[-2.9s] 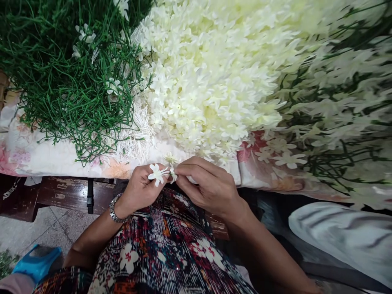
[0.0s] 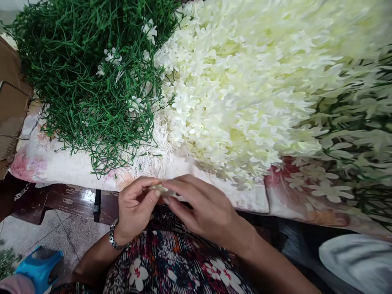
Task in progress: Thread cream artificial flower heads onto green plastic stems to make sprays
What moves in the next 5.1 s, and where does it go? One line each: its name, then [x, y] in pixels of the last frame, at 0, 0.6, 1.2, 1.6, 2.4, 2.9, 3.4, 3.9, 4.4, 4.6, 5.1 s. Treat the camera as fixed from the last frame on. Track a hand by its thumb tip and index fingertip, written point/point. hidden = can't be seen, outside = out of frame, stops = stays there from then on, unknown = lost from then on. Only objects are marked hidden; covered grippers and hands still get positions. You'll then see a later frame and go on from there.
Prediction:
cream flower head: [159, 189] [148, 186] [153, 183] [162, 191] [165, 193] [167, 194] [175, 198] [180, 190] [174, 186] stops
green plastic stem: hidden hidden hidden hidden hidden hidden hidden hidden hidden [110, 160] [104, 170]
left hand: [159, 192]/[161, 183] [147, 189]/[145, 179] [149, 187]/[149, 172] [160, 192]/[164, 188] [164, 193]/[172, 189] [167, 196]/[170, 194] [172, 201]/[173, 193] [147, 190]/[157, 184] [125, 170]/[130, 162] [120, 170]/[130, 167] [106, 173]/[104, 170]
right hand: [174, 196]/[165, 185] [167, 178]/[171, 182] [181, 187]/[180, 192] [179, 197]/[174, 198] [177, 197]/[170, 197] [178, 205]/[178, 196] [180, 210]/[177, 197] [187, 193]/[183, 192] [180, 188]/[176, 187] stops

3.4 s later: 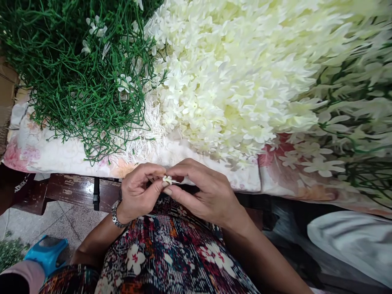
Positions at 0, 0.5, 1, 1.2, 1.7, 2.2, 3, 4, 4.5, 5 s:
cream flower head: [167, 180] [171, 172] [166, 169] [165, 170] [166, 170] [166, 171] [198, 179] [199, 185] [210, 203] [212, 199]
green plastic stem: hidden hidden hidden [102, 146] [95, 154] [66, 161] [173, 173] [186, 191] [189, 197] [185, 194]
left hand: [164, 182]/[165, 175] [139, 174]/[148, 166] [118, 155]/[123, 148] [114, 156]/[123, 153] [97, 157]/[94, 154] [69, 161]/[62, 162] [164, 183]/[169, 187] [185, 188]/[199, 182] [188, 201]/[205, 200] [183, 193]/[196, 195]
right hand: [171, 190]/[168, 177] [179, 175]/[175, 173] [173, 171]/[168, 170] [173, 172]/[169, 171] [172, 173]/[170, 172] [173, 174]/[170, 172] [201, 179]/[202, 180] [205, 184]/[205, 186] [215, 199]/[217, 203] [218, 196]/[220, 200]

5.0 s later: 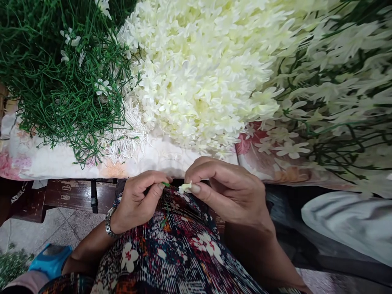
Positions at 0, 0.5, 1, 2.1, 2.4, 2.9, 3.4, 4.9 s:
cream flower head: [186, 188] [175, 181] [172, 178] [168, 176] [169, 176] [170, 178] [169, 174] [167, 174]
green plastic stem: [164, 186] [167, 181] [168, 179] [164, 177] [160, 178] [165, 179] [165, 175] [164, 174]
left hand: [163, 186]/[174, 187] [162, 182]/[173, 180] [164, 182]/[172, 184] [163, 178]/[167, 186] [159, 178]/[164, 185] [163, 179]/[169, 183] [162, 175]/[168, 182] [160, 177]/[168, 174]
right hand: [191, 185]/[191, 188] [183, 185]/[180, 183] [179, 181]/[177, 182] [172, 179]/[171, 180] [170, 189]/[169, 167] [177, 181]/[171, 180] [175, 175]/[171, 175] [175, 177]/[171, 178]

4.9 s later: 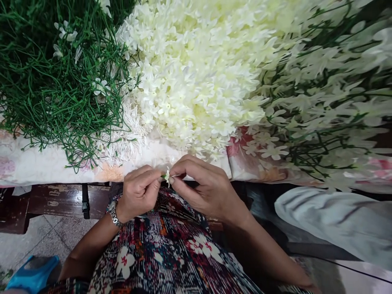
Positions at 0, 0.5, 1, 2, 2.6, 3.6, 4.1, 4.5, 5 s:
cream flower head: [168, 177] [167, 177] [164, 174] [160, 175] [135, 157] [117, 175] [129, 171] [136, 177] [100, 182]
green plastic stem: [164, 177] [163, 176] [161, 174] [156, 176] [144, 183] [141, 173] [149, 168] [159, 173] [121, 175]
cream flower head: hidden hidden hidden hidden hidden [199, 152] [180, 150] [166, 174] [130, 175]
left hand: [159, 180]/[168, 177] [160, 179]/[167, 179] [158, 177]/[163, 180] [158, 177]/[161, 185] [137, 162]/[135, 163] [144, 170]/[150, 175] [152, 167]/[155, 170] [161, 174]/[165, 172] [123, 174]/[125, 174]
right hand: [176, 180]/[172, 181] [173, 178]/[172, 180] [170, 174]/[167, 178] [168, 179]/[165, 180] [169, 195]/[159, 184] [200, 158]/[197, 154] [188, 155]/[188, 159] [176, 179]/[175, 180] [141, 155]/[148, 158]

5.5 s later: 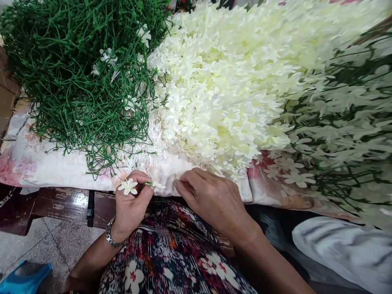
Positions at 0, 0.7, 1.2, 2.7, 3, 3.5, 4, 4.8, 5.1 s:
cream flower head: [129, 186] [134, 181] [149, 204] [143, 188] [144, 191] [161, 205] [167, 206] [164, 213] [166, 214]
green plastic stem: [147, 185] [153, 180] [167, 191] [168, 190] [164, 189] [176, 194] [179, 194] [181, 201] [181, 200]
cream flower head: [158, 186] [163, 180] [171, 185] [176, 193] [178, 195] [188, 197] [186, 196] [189, 202] [188, 201]
left hand: [150, 185]/[151, 187] [156, 181]/[154, 188] [166, 191]/[172, 189] [173, 191]/[173, 192] [170, 190]/[175, 190] [174, 196]/[185, 191] [172, 201]/[184, 195] [173, 204]/[187, 199] [173, 205]/[186, 198]
right hand: [182, 182]/[188, 186] [189, 192]/[180, 187] [179, 189]/[175, 188] [179, 198]/[179, 195] [184, 198]/[183, 197] [196, 202]/[192, 200] [194, 200]/[190, 198] [194, 206]/[191, 206] [196, 205]/[191, 205]

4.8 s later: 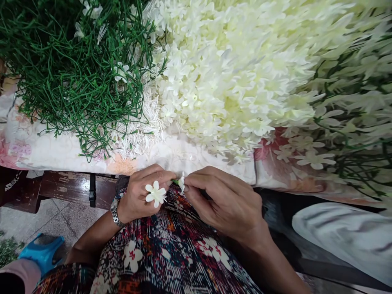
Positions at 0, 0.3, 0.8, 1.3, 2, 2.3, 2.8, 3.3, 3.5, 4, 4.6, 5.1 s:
cream flower head: [156, 194] [158, 195] [161, 192] [160, 184] [164, 180] [164, 180] [168, 181] [167, 179] [157, 175] [154, 176] [161, 176] [163, 176]
green plastic stem: [174, 181] [175, 181] [175, 181] [175, 176] [177, 177] [175, 177] [175, 176] [173, 175] [169, 174] stops
cream flower head: [182, 183] [182, 182] [180, 184] [184, 179] [182, 178] [180, 177] [179, 175] [176, 175] stops
left hand: [165, 185]/[181, 179] [166, 186]/[180, 178] [166, 187]/[179, 182] [166, 181]/[181, 180] [168, 181]/[178, 184] [166, 181]/[175, 184] [168, 179]/[174, 185] [165, 180]/[171, 184] [167, 177]/[172, 185] [169, 175]/[173, 184] [165, 176]/[169, 183] [164, 178]/[162, 186]
right hand: [187, 186]/[184, 187] [189, 185]/[184, 186] [186, 185]/[183, 186] [188, 183]/[185, 179] [189, 179]/[185, 180] [187, 179]/[183, 181] [186, 176]/[182, 180] [182, 177]/[179, 179] [183, 178]/[179, 176] [184, 178]/[178, 179] [182, 173]/[178, 177] [180, 173]/[176, 177]

